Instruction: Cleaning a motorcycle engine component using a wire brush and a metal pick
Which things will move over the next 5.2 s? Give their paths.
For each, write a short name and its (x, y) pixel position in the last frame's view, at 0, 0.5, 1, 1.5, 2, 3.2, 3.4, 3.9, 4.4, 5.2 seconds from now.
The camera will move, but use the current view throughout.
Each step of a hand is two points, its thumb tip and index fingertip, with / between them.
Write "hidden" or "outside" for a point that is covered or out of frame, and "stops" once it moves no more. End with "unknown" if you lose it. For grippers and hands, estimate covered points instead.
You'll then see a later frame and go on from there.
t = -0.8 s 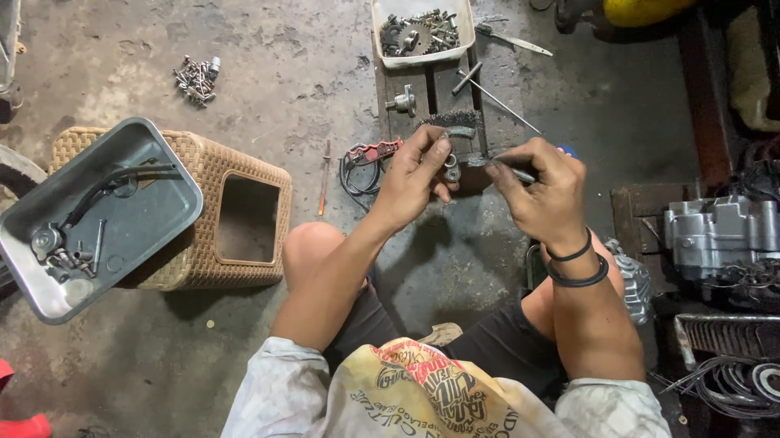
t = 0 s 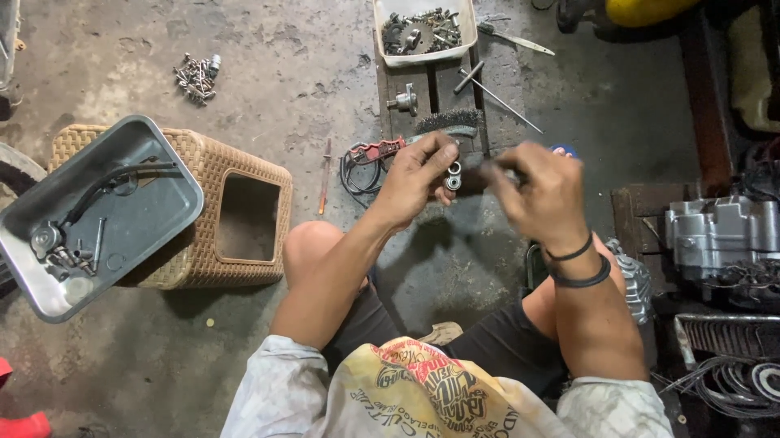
small metal-handled wire brush: (502, 175) (490, 175) (487, 175) (487, 173) (490, 175) (490, 177) (498, 182) (508, 175) (498, 179) (490, 175)
right hand: (492, 162)/(496, 170) (478, 169)/(483, 171) (477, 168)/(482, 170) (478, 162)/(485, 166) (477, 169)/(484, 169) (476, 172)/(485, 172) (479, 175)/(485, 177) (483, 170)/(492, 169) (478, 175)/(489, 171) (472, 169)/(487, 169)

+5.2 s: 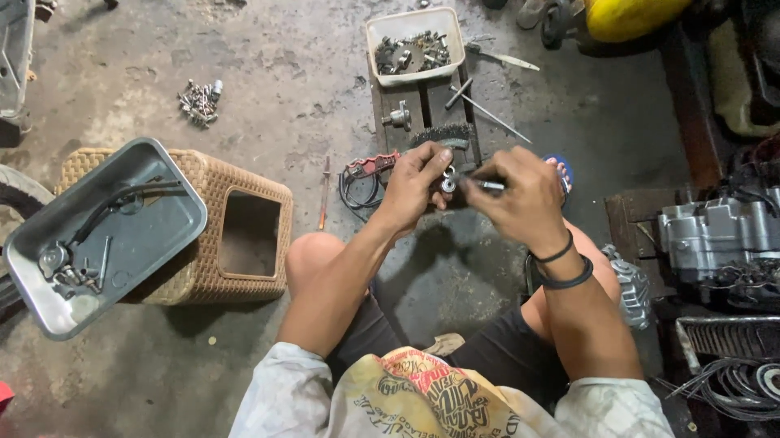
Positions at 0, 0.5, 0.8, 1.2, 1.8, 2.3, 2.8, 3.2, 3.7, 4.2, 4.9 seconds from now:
small metal rocker arm: (448, 180) (448, 180) (448, 181) (448, 181) (453, 180) (457, 182) (460, 175) (459, 167) stops
small metal-handled wire brush: (481, 184) (483, 181) (488, 178) (482, 183) (509, 167) (507, 170) (504, 177) (498, 185) (492, 187) (498, 180) (504, 169)
left hand: (449, 152)/(453, 164) (448, 152)/(453, 163) (449, 154)/(454, 166) (448, 152)/(453, 164) (447, 155)/(462, 160) (454, 159)/(472, 156) (451, 160)/(470, 152) (453, 159)/(464, 153) (456, 161)/(462, 154) stops
right hand: (464, 178)/(478, 178) (465, 176)/(482, 174) (472, 171)/(486, 171) (464, 178)/(476, 178) (499, 155)/(509, 161) (497, 160)/(505, 166) (489, 167)/(499, 169) (482, 176)/(489, 177) (473, 179)/(485, 181) (478, 173)/(490, 173) (497, 159)/(505, 165)

